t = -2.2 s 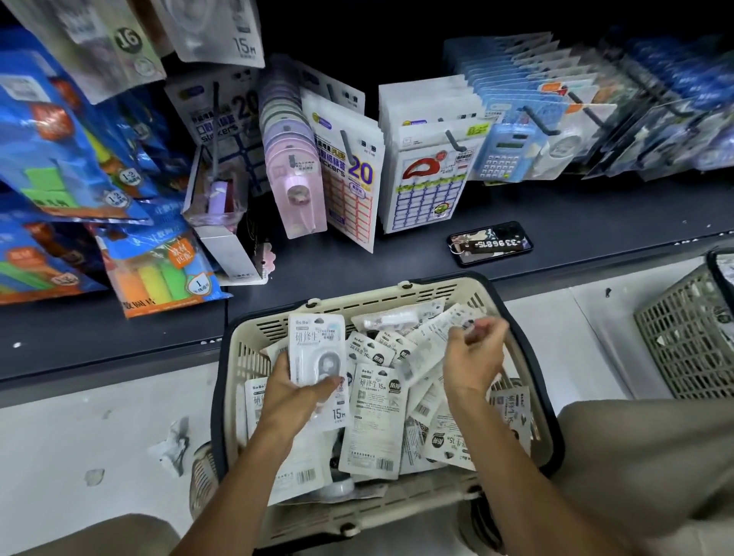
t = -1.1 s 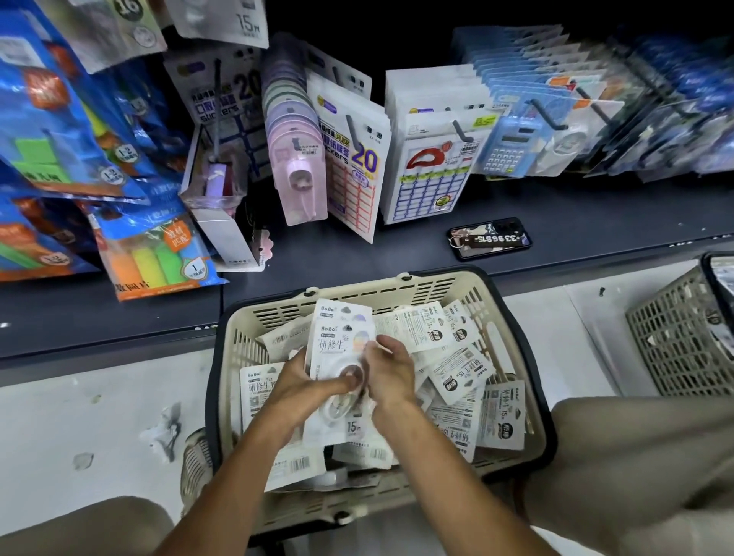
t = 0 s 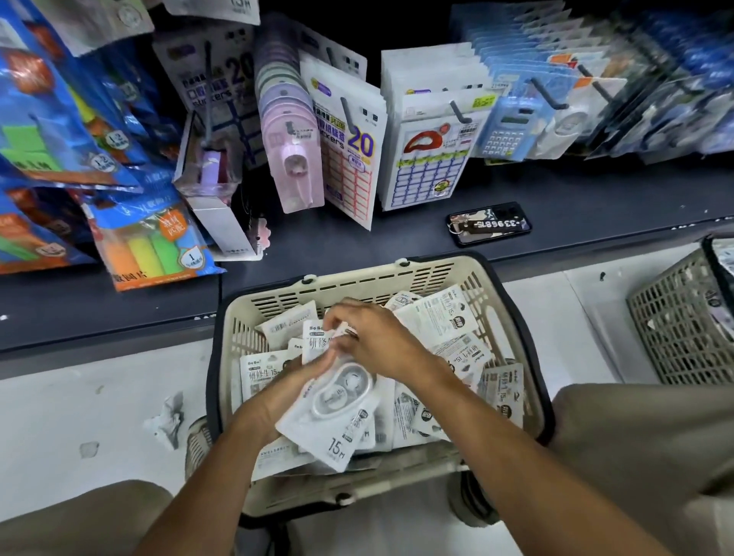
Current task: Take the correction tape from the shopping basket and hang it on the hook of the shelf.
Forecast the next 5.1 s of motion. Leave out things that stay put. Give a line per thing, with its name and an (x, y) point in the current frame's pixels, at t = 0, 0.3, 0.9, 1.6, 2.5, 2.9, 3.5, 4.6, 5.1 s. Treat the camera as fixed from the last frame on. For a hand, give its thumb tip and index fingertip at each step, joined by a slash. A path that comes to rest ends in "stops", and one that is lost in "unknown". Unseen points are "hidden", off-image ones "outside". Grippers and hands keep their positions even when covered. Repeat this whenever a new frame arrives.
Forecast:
stack of white correction tape packs: (321, 367) (314, 362) (297, 357) (65, 110) outside hidden hidden outside outside
white correction tape pack: (333, 404) (322, 369) hidden hidden hidden hidden hidden hidden hidden
white correction tape pack: (370, 397) (370, 397) (340, 367) (264, 106) outside outside hidden hidden hidden
left hand: (350, 361)/(354, 367) (338, 356)/(320, 335) (330, 343)/(313, 323) (83, 53)/outside unknown
right hand: (333, 336)/(328, 321) (391, 356)/(405, 352) (333, 360)/(349, 310) (316, 158)/(326, 72) outside outside unknown

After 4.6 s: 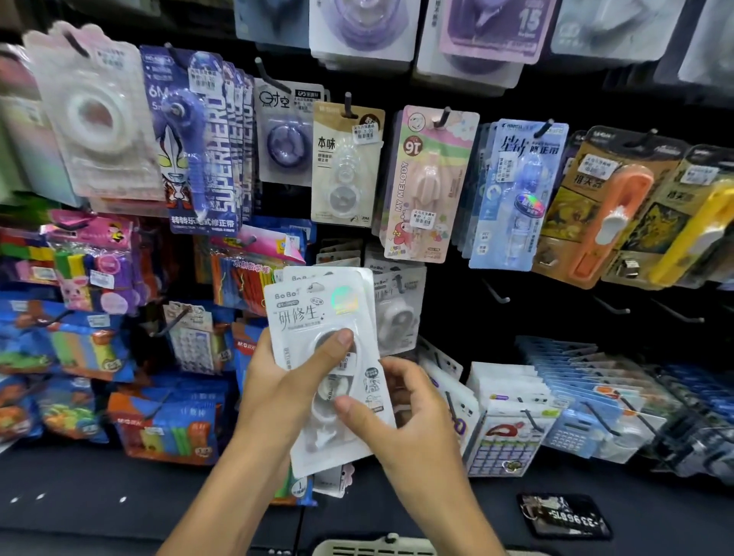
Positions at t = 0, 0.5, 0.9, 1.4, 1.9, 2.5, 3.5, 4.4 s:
stack of white correction tape packs: (327, 367) (286, 340) (313, 336) (344, 369) (314, 350) hidden hidden hidden
white correction tape pack: (330, 369) (417, 360) (404, 310) (404, 310) hidden hidden hidden hidden
white correction tape pack: hidden hidden hidden (349, 358) (411, 353) (403, 357) (391, 367) (391, 367)
left hand: (349, 346)/(325, 317) (304, 346)/(288, 312) (328, 348)/(305, 315) (365, 367)/(353, 333) (308, 332)/(309, 311) (357, 334)/(349, 288) outside outside
right hand: (342, 401)/(359, 372) (416, 368)/(423, 351) (417, 378)/(443, 348) (369, 374)/(372, 358) (417, 355)/(444, 333) (400, 365)/(421, 326) outside outside

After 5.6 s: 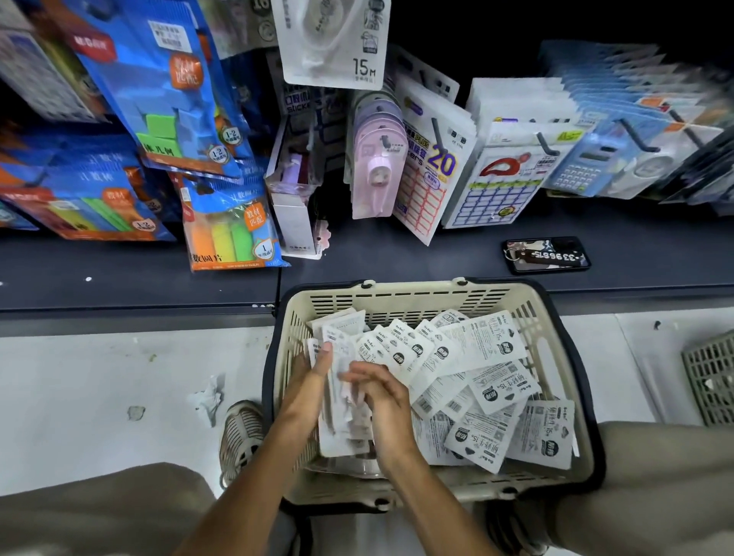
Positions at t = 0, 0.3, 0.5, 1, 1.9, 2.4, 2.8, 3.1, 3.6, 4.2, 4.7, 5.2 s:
stack of white correction tape packs: (342, 390) (339, 393) (334, 383) (333, 375) (336, 377) (340, 359) (377, 379) (346, 362) (351, 355) (249, 107) outside outside
white correction tape pack: hidden hidden (371, 366) (373, 364) (363, 398) (365, 387) hidden hidden hidden hidden hidden hidden
white correction tape pack: hidden hidden hidden hidden hidden hidden hidden (382, 380) (396, 348) (430, 135) outside outside
left hand: (345, 349)/(313, 346) (361, 396)/(318, 366) (357, 384)/(319, 351) (355, 375)/(295, 336) (356, 383)/(344, 344) (362, 365)/(348, 334) (386, 431)/(362, 348) (361, 390)/(334, 341) (374, 372)/(341, 321) (287, 153)/(234, 41) outside (157, 11)/outside
right hand: (357, 389)/(346, 374) (384, 383)/(403, 376) (390, 369)/(391, 383) (369, 372)/(375, 368) (357, 379)/(379, 357) (356, 382)/(377, 333) (374, 375)/(367, 357) (393, 370)/(402, 369) (391, 311)/(386, 325) (430, 111)/(450, 85) outside outside

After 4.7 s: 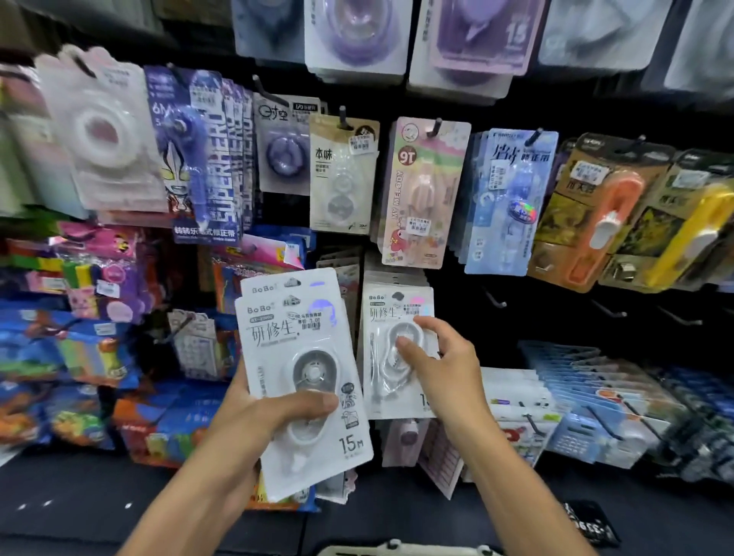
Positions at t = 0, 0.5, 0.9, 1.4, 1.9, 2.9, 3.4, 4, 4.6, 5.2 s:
stack of white correction tape packs: (304, 381) (322, 389) (301, 383) (391, 383) (416, 400) (407, 371) (384, 376) (409, 376) (380, 368) (380, 330)
white correction tape pack: (398, 351) (397, 331) (397, 331) (397, 331) (397, 331) hidden hidden hidden hidden hidden
white correction tape pack: hidden hidden hidden (408, 384) (487, 365) (507, 312) (507, 312) hidden hidden hidden
white correction tape pack: hidden hidden hidden hidden hidden (467, 358) (537, 360) (491, 296) (491, 296) hidden
white correction tape pack: hidden hidden hidden hidden hidden hidden (394, 375) (425, 377) (506, 371) (474, 357)
left hand: (337, 429)/(318, 354) (345, 424)/(341, 364) (329, 422)/(319, 360) (431, 405)/(395, 349) (484, 415)/(426, 336) (474, 412)/(427, 338) (439, 382)/(407, 331) (477, 387)/(437, 342) (394, 347)/(397, 328) (446, 362)/(430, 330)
right hand: (402, 334)/(412, 318) (340, 391)/(351, 355) (393, 382)/(374, 357) (407, 431)/(418, 375) (520, 391)/(501, 381) (497, 386)/(497, 366) (553, 395)/(549, 391) (479, 408)/(470, 396) (553, 387)/(542, 385) (505, 394)/(499, 378)

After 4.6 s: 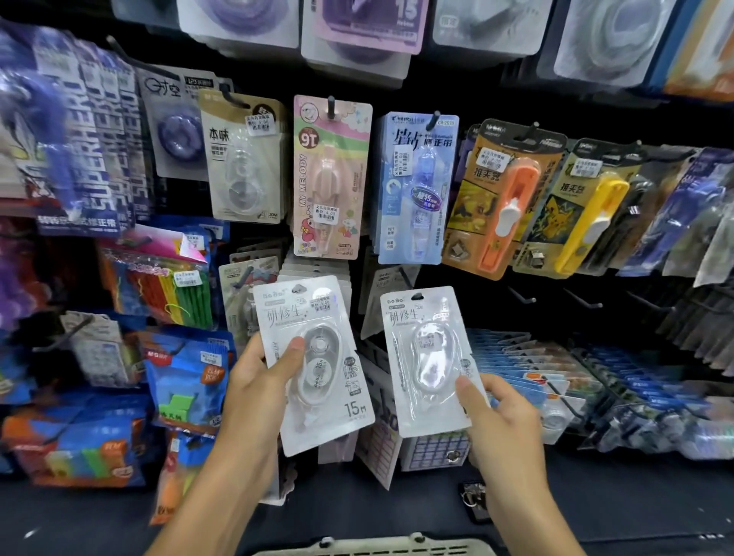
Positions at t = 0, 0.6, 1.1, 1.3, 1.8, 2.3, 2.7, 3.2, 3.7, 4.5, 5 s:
stack of white correction tape packs: (312, 363) (313, 324) (306, 338) (306, 338) (306, 338) (306, 338) (306, 338) (306, 338) hidden hidden hidden
white correction tape pack: (431, 360) (402, 347) (428, 356) (425, 346) (390, 322) hidden hidden hidden hidden hidden hidden
left hand: (300, 342)/(303, 322) (355, 355)/(343, 323) (336, 371)/(328, 306) (336, 377)/(329, 313) outside outside outside outside outside outside outside
right hand: (459, 375)/(449, 373) (415, 384)/(409, 368) (456, 387)/(442, 376) (444, 389)/(449, 374) outside outside outside outside outside outside outside

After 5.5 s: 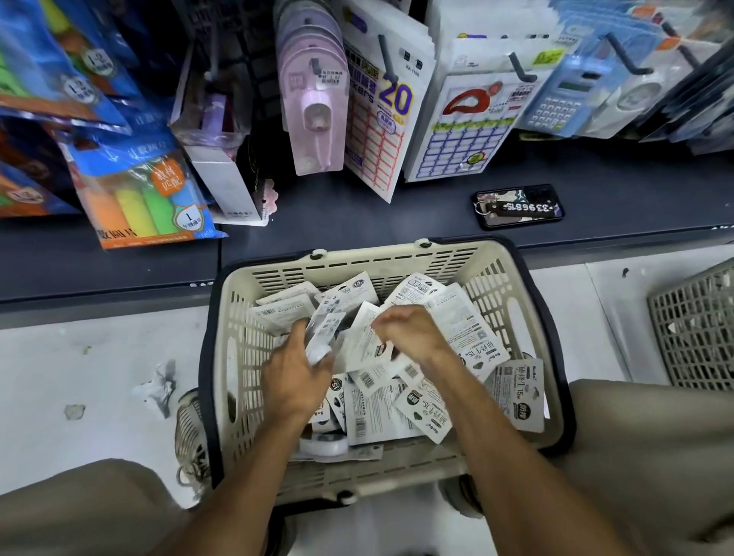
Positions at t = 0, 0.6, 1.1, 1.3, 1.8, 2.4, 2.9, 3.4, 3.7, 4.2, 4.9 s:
stack of white correction tape packs: (323, 338) (336, 375) (322, 360) (326, 361) (322, 361) (338, 374) (339, 385) (343, 386) (355, 378) (347, 370) (334, 280)
white correction tape pack: hidden hidden hidden hidden hidden (465, 327) (465, 327) (465, 327) (458, 325) (472, 274) (501, 344)
left hand: (338, 354)/(313, 322) (356, 373)/(334, 344) (347, 361)/(315, 330) (348, 363)/(317, 331) (344, 362)/(313, 329) (365, 370)/(353, 344) (372, 364)/(341, 348) (370, 391)/(356, 373) (379, 383)/(357, 367) (378, 381)/(344, 340) (392, 304)/(373, 278)
right hand: (379, 332)/(370, 333) (403, 334)/(413, 314) (393, 325)/(378, 313) (391, 334)/(392, 321) (387, 338)/(382, 333) (370, 329)/(373, 344) (359, 351)/(386, 352) (398, 353)/(389, 351) (486, 359)/(457, 324) (486, 252)/(489, 249) (467, 231)/(474, 210)

